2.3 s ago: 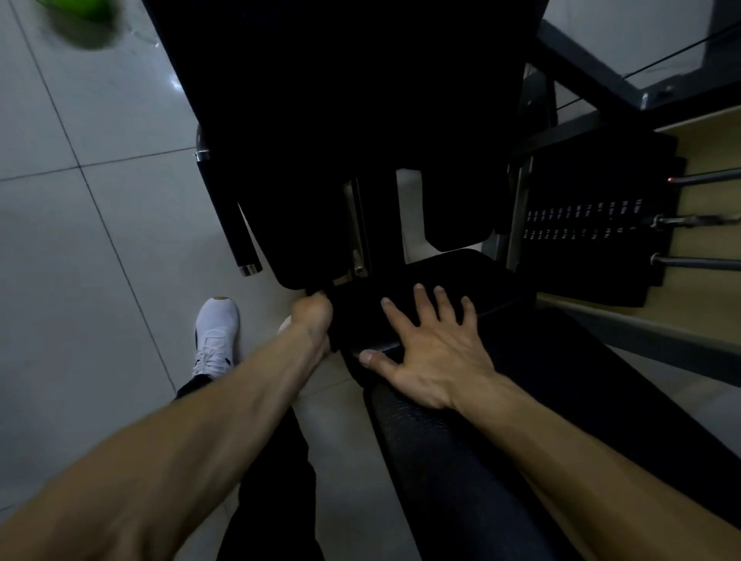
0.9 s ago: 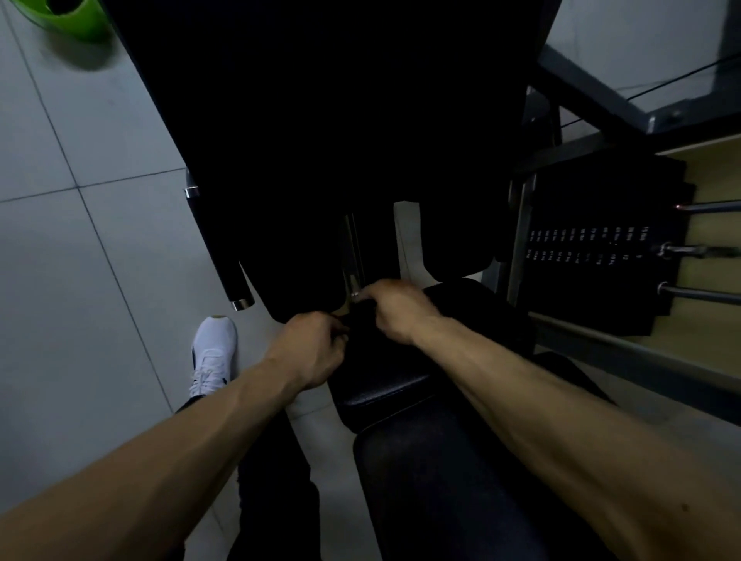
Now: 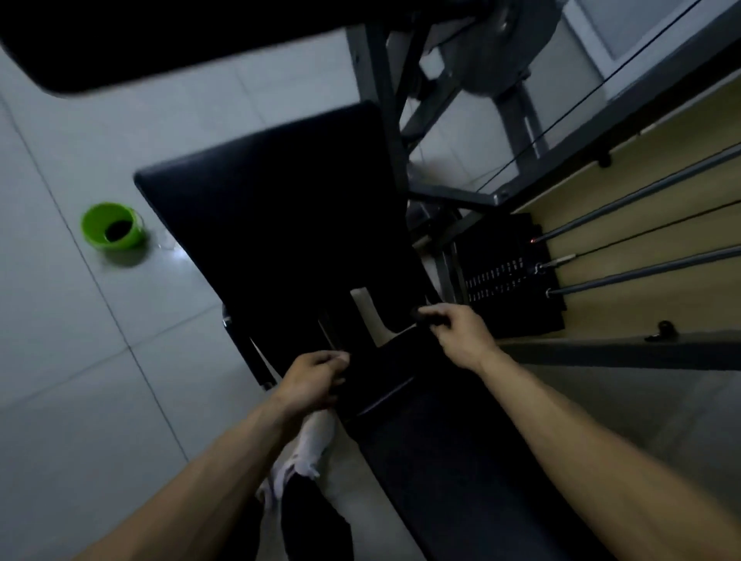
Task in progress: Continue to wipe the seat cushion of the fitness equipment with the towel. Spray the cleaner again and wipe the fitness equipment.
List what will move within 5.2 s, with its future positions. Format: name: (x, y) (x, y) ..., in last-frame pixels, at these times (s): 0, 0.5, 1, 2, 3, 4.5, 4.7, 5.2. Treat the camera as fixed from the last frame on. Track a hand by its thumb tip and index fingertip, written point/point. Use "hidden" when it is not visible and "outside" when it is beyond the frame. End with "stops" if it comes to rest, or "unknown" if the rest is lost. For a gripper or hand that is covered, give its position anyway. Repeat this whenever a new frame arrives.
black towel: (431, 320) (314, 151) outside outside (318, 195) (17, 247) (15, 266) (149, 354)
clear pink spray bottle with white and red trigger: hidden outside outside (441, 151) (341, 295) (149, 310) (161, 332) (230, 422)
left hand: (347, 356)/(355, 363) (288, 9)/(384, 132) outside outside (336, 204)/(337, 201) (64, 217)/(75, 224) (63, 237)/(74, 243) (181, 341)/(182, 343)
right hand: (434, 327)/(418, 312) (346, 170)/(343, 104) outside (452, 101)/(489, 53) (377, 250)/(390, 255) (148, 236)/(176, 242) (164, 265)/(196, 269) (264, 377)/(278, 372)

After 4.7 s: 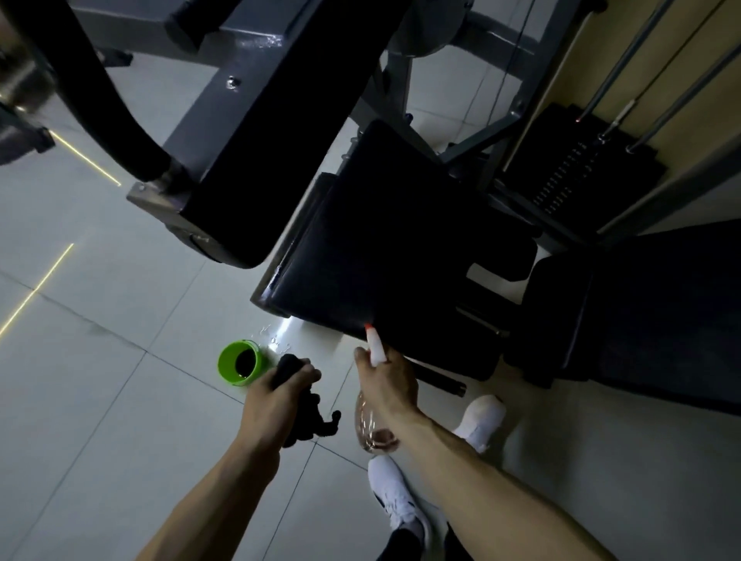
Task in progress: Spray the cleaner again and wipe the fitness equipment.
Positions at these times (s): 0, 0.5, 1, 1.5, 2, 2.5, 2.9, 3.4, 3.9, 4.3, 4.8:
black towel: (303, 405) (406, 414) (387, 265) outside outside (424, 58) (487, 171) (436, 167) (408, 166) (379, 156) (358, 161)
clear pink spray bottle with white and red trigger: (376, 403) (462, 440) (503, 329) outside outside outside outside outside hidden hidden hidden
left hand: (315, 365)/(317, 366) (419, 389)/(418, 392) (415, 251)/(418, 257) outside outside (427, 20)/(428, 36) (474, 145)/(475, 151) (406, 190)/(373, 165) (396, 210)/(358, 163) (399, 200)/(354, 159) (387, 214)/(347, 179)
right hand: (359, 347)/(370, 337) (475, 384)/(477, 374) (519, 265)/(544, 267) outside outside (456, 9)/(428, 42) (496, 143)/(487, 145) (433, 168)/(437, 153) (400, 168)/(392, 151) (379, 161)/(368, 148) (362, 165)/(352, 155)

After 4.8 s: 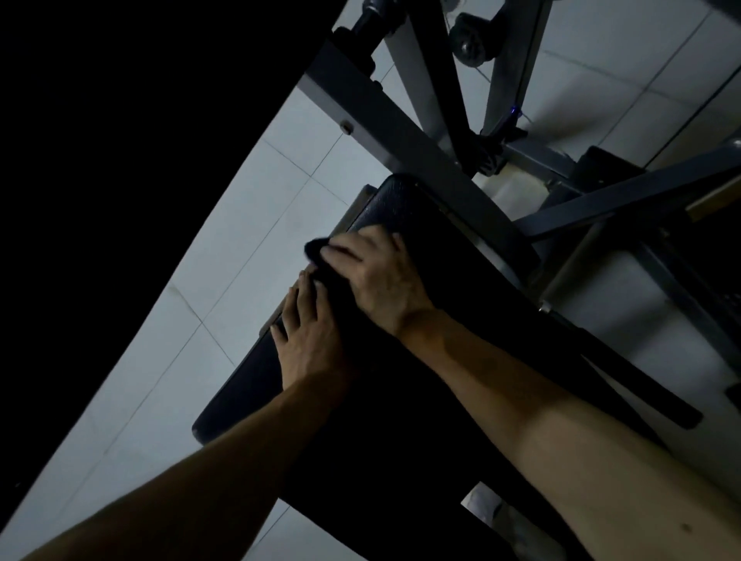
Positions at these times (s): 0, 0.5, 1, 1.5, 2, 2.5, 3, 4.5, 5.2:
black towel: (336, 257) (369, 248) (421, 244) (441, 256) (444, 285) (461, 310) (481, 353) (535, 334) (654, 471)
left hand: (373, 346)/(319, 278) (376, 350)/(316, 274) (378, 354)/(316, 278) (382, 354)/(316, 279) (381, 355)/(316, 280) (413, 378)/(372, 311) (420, 379)/(371, 312) (485, 407)/(471, 330) (507, 457)/(525, 381)
right hand: (341, 267)/(328, 245) (376, 256)/(356, 235) (417, 257)/(398, 233) (444, 269)/(422, 242) (447, 303)/(420, 272) (451, 320)/(437, 295) (475, 366)/(452, 337) (509, 340)/(525, 310) (651, 455)/(653, 455)

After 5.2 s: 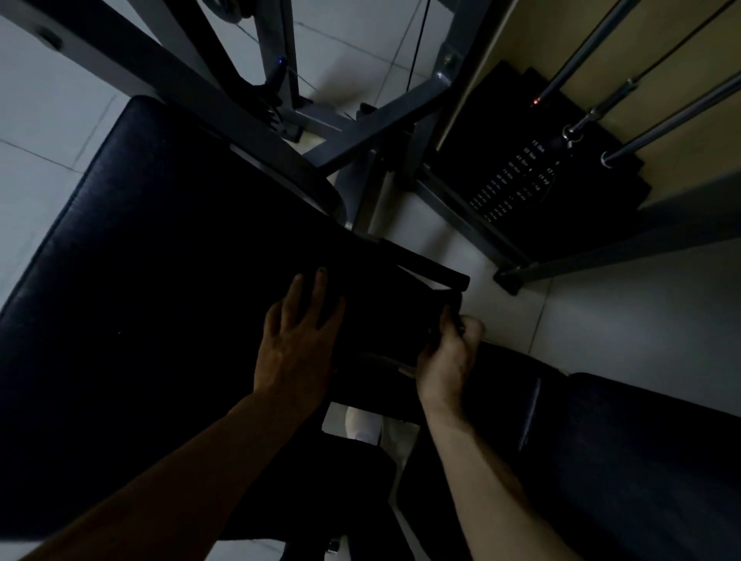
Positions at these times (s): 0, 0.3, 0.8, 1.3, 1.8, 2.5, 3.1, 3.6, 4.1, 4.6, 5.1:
black towel: (447, 320) (452, 294) (454, 309) (436, 314) (398, 285) (283, 280) (193, 293) (164, 249) (122, 152) (116, 146) (157, 224)
left hand: (346, 362)/(339, 284) (345, 368)/(344, 291) (343, 365)/(346, 292) (341, 364)/(337, 288) (213, 363)/(136, 289) (167, 383)/(31, 306) (146, 394)/(35, 302) (144, 390)/(24, 303) (137, 393)/outside (135, 390)/outside (135, 391)/outside
right hand: (441, 309)/(444, 311) (463, 289)/(460, 297) (457, 300)/(454, 310) (403, 321)/(422, 293) (375, 290)/(393, 259) (250, 287)/(257, 267) (175, 302)/(166, 271) (140, 267)/(128, 238) (126, 186)/(96, 147) (150, 181)/(101, 139) (157, 230)/(111, 204)

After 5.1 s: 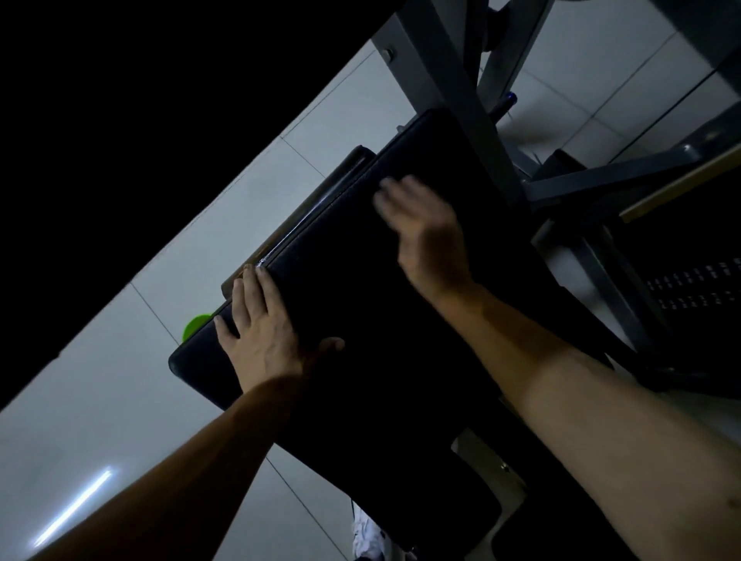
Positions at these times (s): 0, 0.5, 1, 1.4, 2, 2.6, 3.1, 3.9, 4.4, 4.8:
black towel: (411, 214) (372, 304) (368, 360) (437, 288) (464, 294) (498, 334) (561, 355) (432, 422) (415, 319) (355, 318)
left hand: (343, 339)/(254, 265) (351, 381)/(285, 292) (326, 365)/(292, 295) (357, 378)/(296, 297) (367, 381)/(298, 295) (399, 432)/(373, 347) (404, 444)/(375, 346) (399, 425)/(378, 344) (299, 423)/(237, 352) (273, 400)/(201, 331)
right hand: (410, 219)/(386, 188) (376, 308)/(344, 292) (361, 368)/(337, 348) (429, 310)/(422, 259) (459, 307)/(451, 266) (487, 346)/(483, 307) (547, 359)/(546, 323) (413, 439)/(415, 400) (405, 333)/(400, 300) (357, 336)/(335, 309)

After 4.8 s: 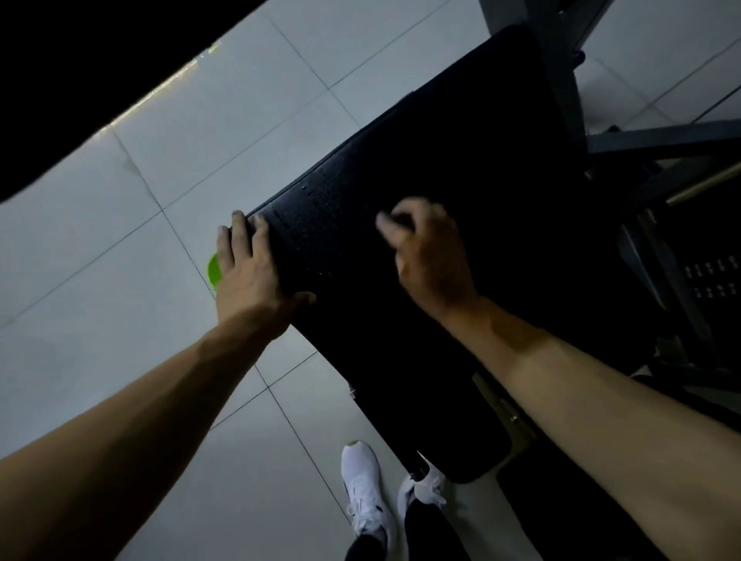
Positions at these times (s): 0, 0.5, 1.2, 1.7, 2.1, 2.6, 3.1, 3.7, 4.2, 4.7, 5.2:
black towel: (405, 223) (381, 182) (350, 135) (375, 150) (398, 192) (223, 222) (280, 181) (355, 178) (374, 244) (363, 279) (358, 342)
left hand: (311, 296)/(254, 214) (311, 295)/(251, 215) (311, 294)/(252, 215) (310, 295)/(252, 216) (310, 299)/(232, 224) (296, 310)/(264, 270) (259, 309)/(266, 285) (266, 282)/(281, 297) (264, 279)/(282, 297) (264, 283)/(286, 300) (304, 323)/(310, 336)
right hand: (405, 240)/(386, 213) (381, 197)/(364, 171) (351, 166)/(338, 143) (372, 173)/(355, 138) (390, 210)/(376, 176) (235, 227)/(207, 214) (297, 195)/(269, 177) (357, 198)/(337, 166) (372, 256)/(351, 231) (368, 292)/(342, 271) (359, 353)/(338, 334)

